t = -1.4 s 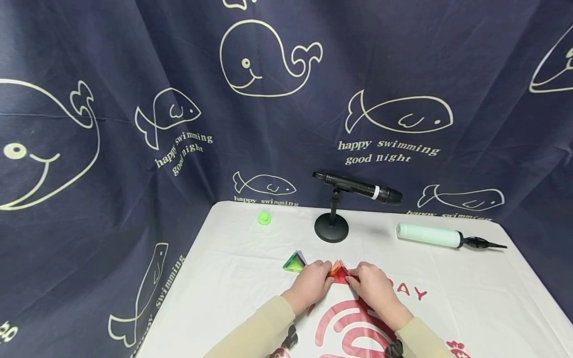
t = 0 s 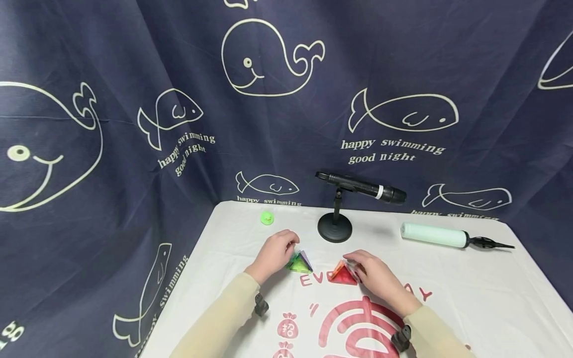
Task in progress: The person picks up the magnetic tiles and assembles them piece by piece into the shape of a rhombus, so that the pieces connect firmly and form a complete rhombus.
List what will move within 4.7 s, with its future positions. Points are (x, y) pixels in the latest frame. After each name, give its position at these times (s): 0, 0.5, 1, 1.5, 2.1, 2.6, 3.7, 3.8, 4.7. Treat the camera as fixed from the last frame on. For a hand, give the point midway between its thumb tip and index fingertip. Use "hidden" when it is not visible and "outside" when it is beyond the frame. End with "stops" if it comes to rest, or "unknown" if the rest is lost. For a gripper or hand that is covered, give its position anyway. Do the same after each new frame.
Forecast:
red and orange magnetic tile pyramid: (342, 273) (343, 273) (344, 275) (350, 275) (356, 272) (352, 270) (337, 268) stops
green and purple magnetic tile pyramid: (299, 263) (300, 262) (300, 263) (301, 263) (301, 264) (306, 265) (317, 266) stops
left hand: (302, 244) (301, 252) (303, 256) (300, 259) (300, 260) (305, 262) (318, 262) stops
right hand: (355, 263) (350, 265) (354, 266) (367, 271) (369, 274) (365, 271) (350, 268) stops

